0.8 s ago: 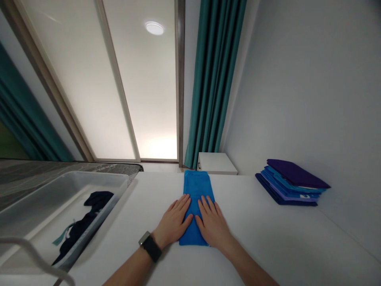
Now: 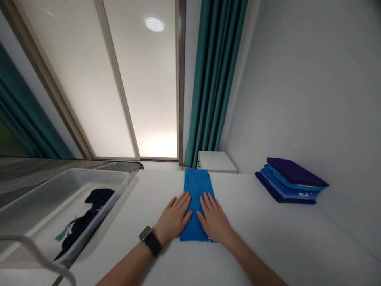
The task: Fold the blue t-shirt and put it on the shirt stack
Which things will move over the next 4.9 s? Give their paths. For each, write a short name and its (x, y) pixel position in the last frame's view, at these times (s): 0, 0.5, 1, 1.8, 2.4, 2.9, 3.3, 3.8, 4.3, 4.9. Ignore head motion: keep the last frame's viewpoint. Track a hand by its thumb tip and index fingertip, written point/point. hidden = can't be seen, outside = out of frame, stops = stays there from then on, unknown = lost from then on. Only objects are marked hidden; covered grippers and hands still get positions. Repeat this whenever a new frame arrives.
blue t-shirt with white print: (198, 198) (198, 198) (199, 199) (196, 214) stops
left hand: (192, 214)/(193, 198) (189, 209)/(190, 192) (197, 222)/(198, 205) (191, 238)/(196, 221) (185, 177)/(186, 180) (185, 179)/(185, 180) (183, 181)/(184, 180) (183, 184)/(184, 179) (184, 184)/(187, 184) (184, 183)/(186, 185)
right hand: (197, 212)/(200, 197) (215, 198)/(216, 190) (200, 210)/(202, 197) (197, 230)/(199, 211) (197, 229)/(199, 210) (197, 229)/(199, 210) (197, 229)/(199, 210) (200, 226)/(200, 209) (201, 191)/(200, 184) (207, 186)/(200, 182)

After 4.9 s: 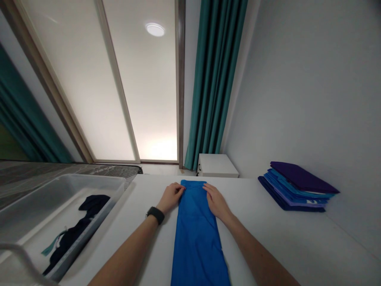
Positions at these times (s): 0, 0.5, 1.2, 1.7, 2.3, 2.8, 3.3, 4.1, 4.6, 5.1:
left hand: (183, 188)/(186, 191) (184, 186)/(184, 183) (183, 184)/(185, 184) (182, 188)/(185, 183) (193, 192)/(194, 181) (195, 198)/(195, 187) (186, 186)/(188, 179) (176, 217)/(184, 213) (178, 218)/(185, 215) (175, 222)/(185, 220)
right hand: (208, 192)/(201, 187) (207, 195)/(199, 191) (200, 198)/(198, 189) (202, 196)/(198, 189) (204, 194)/(201, 186) (204, 195)/(203, 186) (206, 192)/(204, 184) (207, 199)/(202, 201) (208, 215)/(209, 220) (207, 215)/(204, 218)

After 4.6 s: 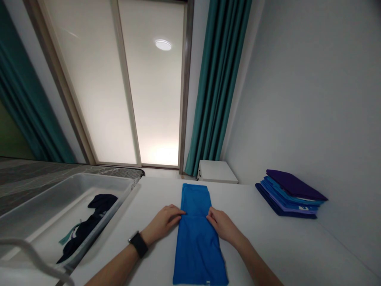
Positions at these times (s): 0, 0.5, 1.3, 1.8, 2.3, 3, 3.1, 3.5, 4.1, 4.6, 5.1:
blue t-shirt with white print: (197, 222) (197, 221) (198, 222) (198, 222) (198, 221) (197, 229) (198, 226) (193, 219) (195, 229) (193, 230) (196, 240)
left hand: (181, 217)/(187, 215) (179, 220)/(188, 218) outside/(182, 282) outside/(187, 275) (178, 239)/(189, 236) unknown
right hand: (208, 216)/(209, 220) (208, 215)/(204, 217) outside/(198, 278) (196, 274)/(195, 271) (199, 264)/(192, 257) (198, 230)/(195, 227) (196, 216)/(194, 213) (187, 204)/(187, 201) (189, 200)/(191, 205) (190, 197)/(192, 203) (197, 203)/(199, 214)

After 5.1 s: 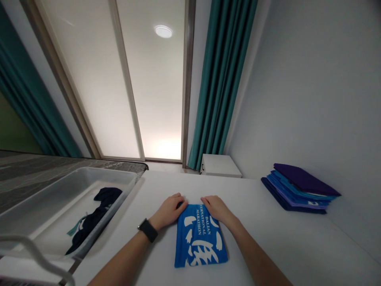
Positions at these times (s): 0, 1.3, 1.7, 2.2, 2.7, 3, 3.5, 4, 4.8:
blue t-shirt with white print: (200, 233) (199, 232) (199, 232) (197, 232) (200, 218) (201, 210) stops
left hand: (188, 201)/(185, 209) (185, 202)/(183, 207) (185, 203)/(184, 207) (185, 203)/(185, 207) (176, 206)/(181, 205) (180, 216)/(183, 217) (183, 225)/(185, 220) stops
right hand: (202, 197)/(204, 207) (203, 197)/(203, 201) (203, 199)/(202, 202) (186, 223)/(186, 210) (196, 223)/(189, 207) (208, 205)/(204, 195) (199, 235)/(192, 211) (204, 228)/(200, 219) (204, 227)/(201, 221)

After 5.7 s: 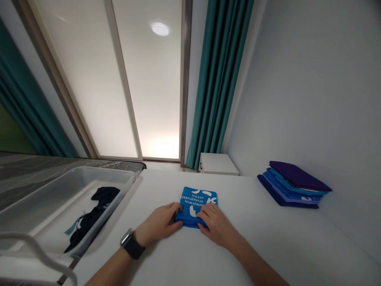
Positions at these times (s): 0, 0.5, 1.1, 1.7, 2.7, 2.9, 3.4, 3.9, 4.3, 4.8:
left hand: (180, 223)/(182, 215) (177, 220)/(178, 218) (179, 220)/(180, 218) (184, 222)/(189, 221) (185, 211)/(190, 199) (184, 210)/(188, 200) (175, 198)/(180, 195) (186, 189)/(186, 194) (185, 188)/(183, 194) (191, 199)/(195, 194)
right hand: (201, 223)/(198, 221) (209, 231)/(200, 222) (222, 230)/(216, 226) (223, 231)/(215, 230) (210, 220)/(205, 203) (214, 216)/(206, 201) (215, 214)/(207, 201) (201, 235)/(190, 217) (201, 238)/(189, 223) (214, 213)/(209, 199)

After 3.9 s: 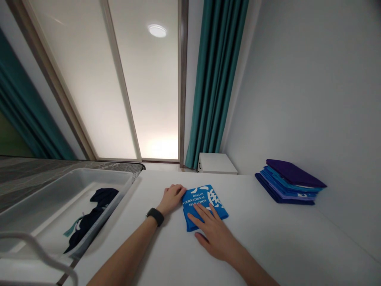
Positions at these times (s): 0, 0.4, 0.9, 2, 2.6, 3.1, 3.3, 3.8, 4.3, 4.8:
left hand: (185, 189)/(185, 194) (183, 188)/(182, 193) (189, 198)/(193, 193) (200, 217)/(195, 195) (190, 205)/(190, 190) (197, 214)/(202, 197) (207, 227)/(215, 211) (203, 220)/(210, 208) (186, 200)/(189, 189) (202, 215)/(202, 201)
right hand: (199, 234)/(188, 215) (199, 236)/(187, 222) (212, 211)/(207, 197) (204, 201)/(205, 190) (213, 196)/(214, 188) (219, 193)/(215, 187) (217, 193)/(213, 187) (216, 194)/(212, 186) (215, 197)/(208, 189) (211, 197)/(207, 188)

